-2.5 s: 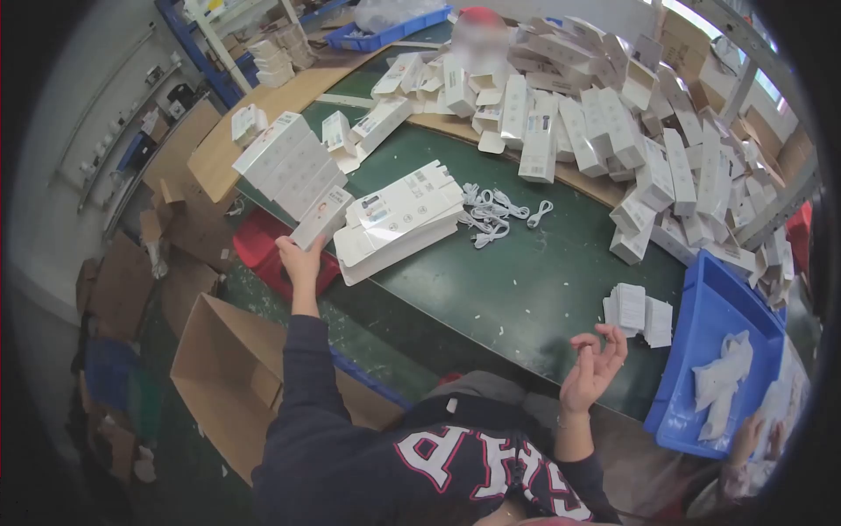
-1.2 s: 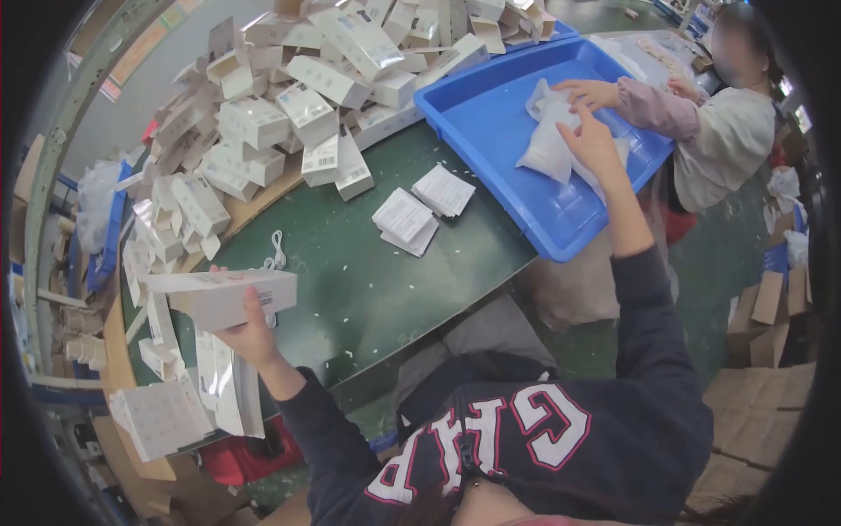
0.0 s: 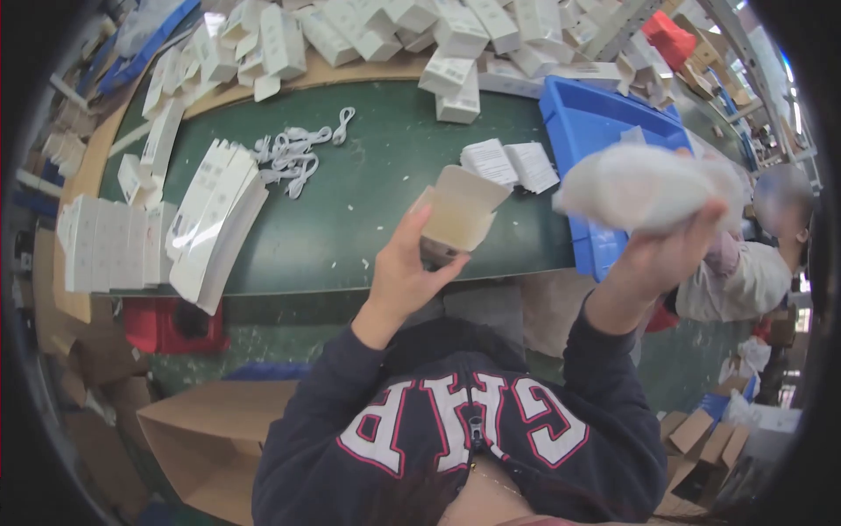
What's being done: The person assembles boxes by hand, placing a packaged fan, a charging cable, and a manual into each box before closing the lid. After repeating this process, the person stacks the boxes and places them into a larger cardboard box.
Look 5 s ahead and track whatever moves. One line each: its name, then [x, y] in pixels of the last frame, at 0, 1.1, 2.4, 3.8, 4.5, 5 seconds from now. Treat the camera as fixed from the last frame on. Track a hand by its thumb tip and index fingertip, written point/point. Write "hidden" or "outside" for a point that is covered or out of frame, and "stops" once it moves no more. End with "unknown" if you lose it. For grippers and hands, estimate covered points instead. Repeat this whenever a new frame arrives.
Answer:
white product box: [457, 221] [458, 230] [463, 219] [460, 235] [357, 216] [330, 217]
fan in white wrapper: [637, 188] [485, 247] [471, 222] [475, 239] [358, 225] [321, 225]
left hand: [456, 253]/[430, 208] [475, 254]/[459, 214] [467, 246]/[460, 205] [457, 256]/[440, 256] [360, 244]/[357, 239] [334, 246]/[326, 249]
right hand: [713, 193]/[700, 157] [487, 248]/[473, 242] [511, 264]/[519, 265] [581, 192]/[604, 180] [405, 143]/[372, 151] [358, 130]/[363, 106]

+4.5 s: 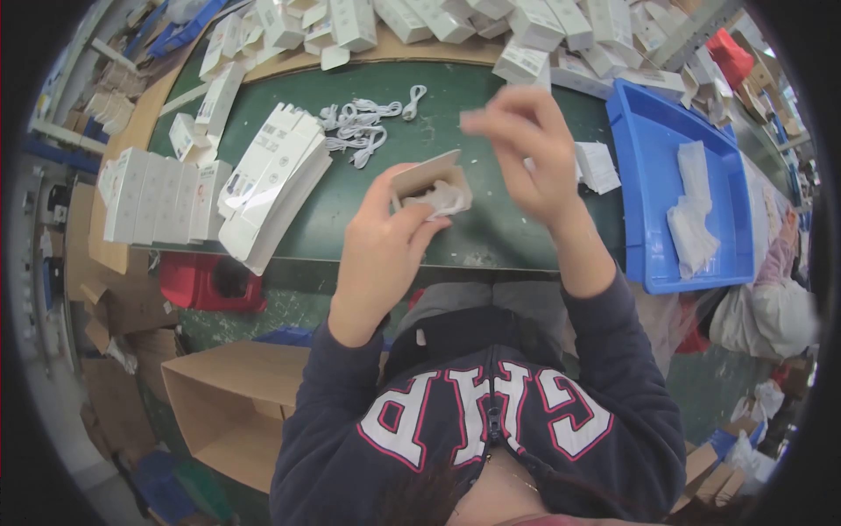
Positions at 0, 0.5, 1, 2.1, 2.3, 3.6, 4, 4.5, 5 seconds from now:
white product box: [432, 192] [408, 190] [410, 180] [436, 197] [437, 197] [421, 209] [194, 168] [197, 183] [196, 196]
fan in white wrapper: [440, 200] [412, 196] hidden hidden hidden hidden hidden hidden hidden
coiled white charging cable: [414, 101] [437, 101] [398, 184] hidden hidden hidden hidden hidden hidden
left hand: [433, 220]/[430, 214] [405, 219]/[396, 221] [411, 211]/[411, 212] [428, 197]/[432, 160] [411, 218]/[434, 203] [424, 268]/[391, 194] [204, 188]/[178, 163] [211, 195]/[189, 173] [278, 86]/[235, 85]
right hand: [491, 125]/[459, 128] [442, 107]/[451, 84] [420, 178]/[423, 181] [436, 198]/[430, 160] [457, 196]/[449, 206] [481, 187]/[476, 148] [496, 199]/[509, 150] [522, 230]/[525, 197] [554, 242]/[554, 223]

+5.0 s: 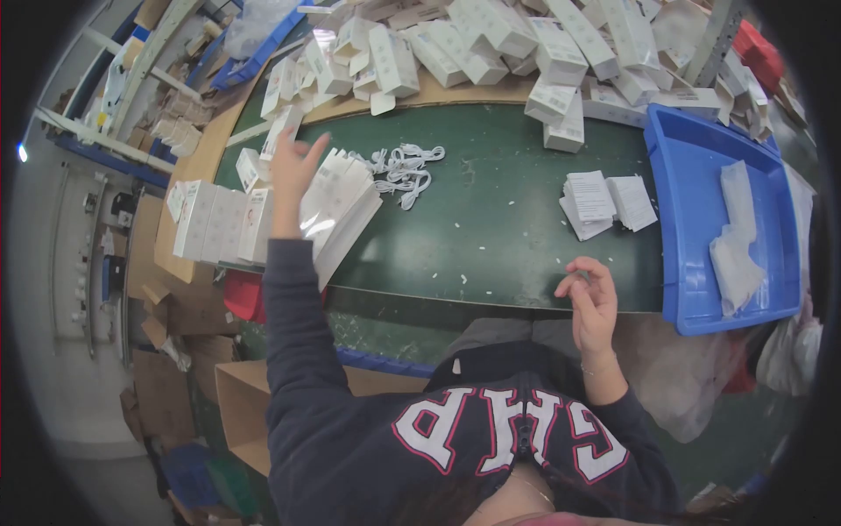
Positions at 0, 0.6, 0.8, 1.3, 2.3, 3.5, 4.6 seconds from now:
white product box: hidden [391, 58] [366, 59] [513, 208] [537, 241] [521, 244] [508, 251]
fan in white wrapper: [733, 256] [733, 256] [735, 257] [754, 231] [575, 239] [528, 268] [525, 258]
folded paper manual: hidden hidden hidden hidden hidden [585, 196] [607, 191]
left hand: [326, 138]/[290, 133] [398, 80]/[366, 76] [397, 89]/[341, 90] [506, 249]/[461, 207] [534, 275]/[498, 240] [506, 268]/[526, 245] [507, 274]/[507, 273]
right hand: [576, 283]/[575, 265] [736, 299]/[735, 292] [758, 263]/[759, 246] [749, 252]/[765, 231] [565, 246]/[591, 224] [592, 227]/[585, 202] [630, 207]/[619, 195]

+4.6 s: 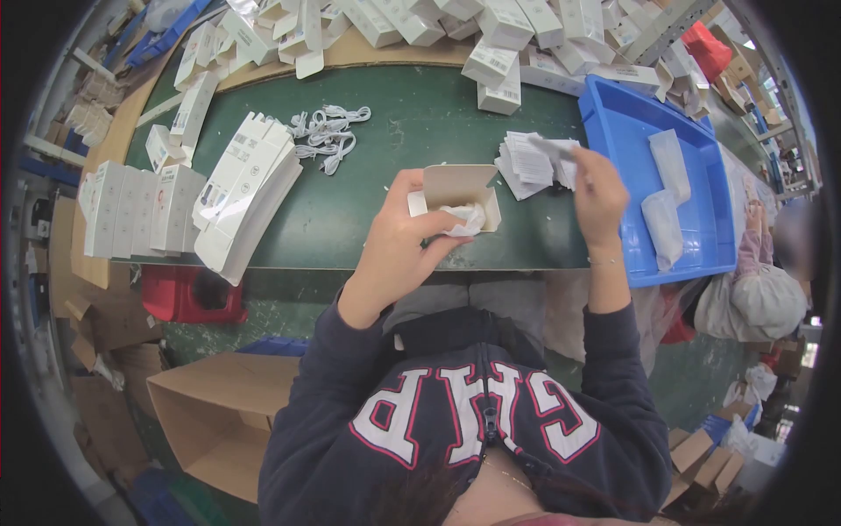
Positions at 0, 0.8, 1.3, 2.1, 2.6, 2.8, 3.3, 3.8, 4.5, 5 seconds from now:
white product box: [459, 208] [399, 208] [398, 199] [435, 214] [401, 213] [364, 222] [337, 205] [394, 194] [404, 188] [407, 179]
fan in white wrapper: [461, 220] [426, 227] hidden hidden hidden [360, 239] [328, 230] [410, 206] [415, 201] [419, 196]
folded paper manual: [555, 149] [391, 208] hidden hidden hidden hidden hidden hidden hidden hidden
coiled white charging cable: hidden hidden hidden hidden hidden hidden [344, 159] [484, 146] [400, 191] hidden
left hand: [458, 233]/[460, 231] [424, 231]/[427, 230] [430, 242]/[431, 227] [416, 233]/[427, 220] [392, 238]/[407, 214] [353, 233]/[345, 212] [339, 234]/[326, 244] [398, 220]/[399, 220] [433, 214]/[423, 210] [410, 189]/[402, 144]
right hand: [578, 165]/[567, 153] [440, 198]/[426, 195] [410, 196]/[433, 217] [458, 193]/[459, 221] [429, 216]/[431, 236] [438, 179]/[416, 185] [368, 160]/[365, 167] [491, 140]/[491, 137] [432, 182]/[421, 194] [432, 187]/[435, 148]

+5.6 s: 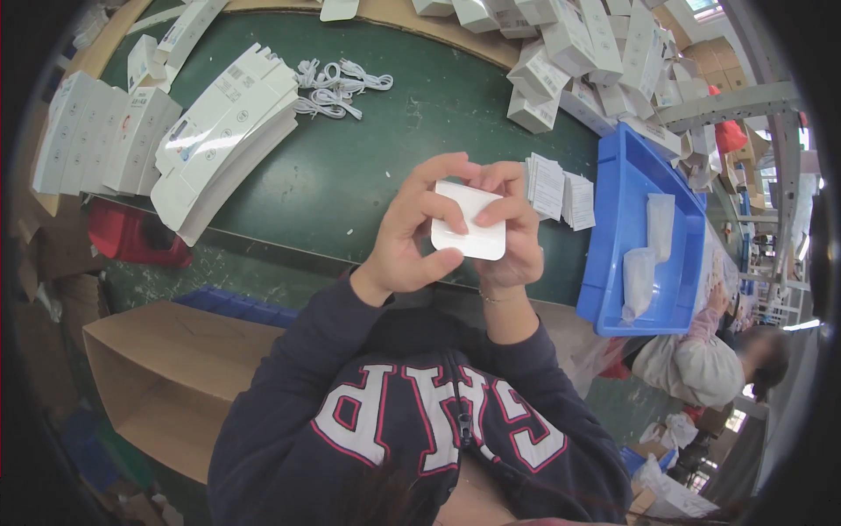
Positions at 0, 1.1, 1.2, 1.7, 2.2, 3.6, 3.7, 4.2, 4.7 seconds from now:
white product box: [469, 221] [436, 224] [311, 138] [118, 131] stops
white product box: hidden hidden hidden hidden hidden [516, 234] [516, 235] [487, 205] [515, 244]
fan in white wrapper: [637, 283] [637, 283] [637, 283] [637, 283] [637, 283] [654, 274] [672, 262] [564, 266] [511, 268]
left hand: [459, 256]/[467, 233] [405, 308]/[397, 203] [307, 236]/[277, 152] [113, 154]/[117, 131] [191, 68]/[192, 51] [490, 244]/[511, 242] [490, 251]/[518, 232] [468, 263]/[463, 196] [496, 264]/[510, 230]
right hand: [494, 225]/[477, 227] [532, 225]/[546, 163] [516, 198]/[543, 156] [555, 218]/[568, 196] [576, 240]/[584, 228] [668, 261]/[687, 252] [684, 259]/[705, 255] [625, 322]/[678, 281] [540, 286]/[533, 282]

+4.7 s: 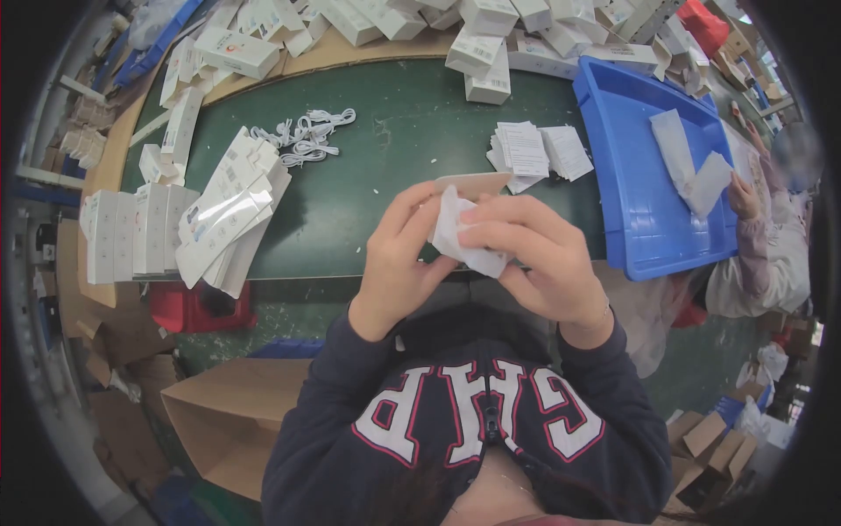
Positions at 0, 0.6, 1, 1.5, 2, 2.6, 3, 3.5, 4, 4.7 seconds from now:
white product box: [467, 210] [472, 219] [461, 205] [460, 221] [340, 231] [388, 212] [411, 216] [409, 212] [420, 215] [422, 215]
fan in white wrapper: [468, 234] [477, 248] [476, 235] [473, 244] [348, 247] [381, 229] [418, 239] [421, 225] [417, 235] hidden
folded paper manual: [522, 149] [522, 146] [555, 141] [455, 221] hidden hidden hidden hidden hidden hidden
coiled white charging cable: [335, 118] [335, 118] [335, 118] [335, 118] [335, 118] [422, 234] [409, 213] hidden hidden hidden
left hand: [459, 235]/[453, 200] [473, 244]/[494, 215] [441, 231]/[495, 203] [472, 237]/[476, 220] [343, 249]/[360, 231] [369, 233]/[397, 217] [411, 238]/[433, 225] [413, 229]/[427, 216] [400, 226]/[416, 164] [412, 235]/[419, 228]
right hand: [489, 240]/[463, 237] [524, 182]/[517, 157] [560, 163]/[540, 153] [509, 220]/[493, 226] [351, 122]/[340, 111] [490, 212]/[479, 218] [448, 190]/[442, 211] [451, 199]/[436, 201] [428, 206]/[429, 169] [440, 236]/[448, 225]

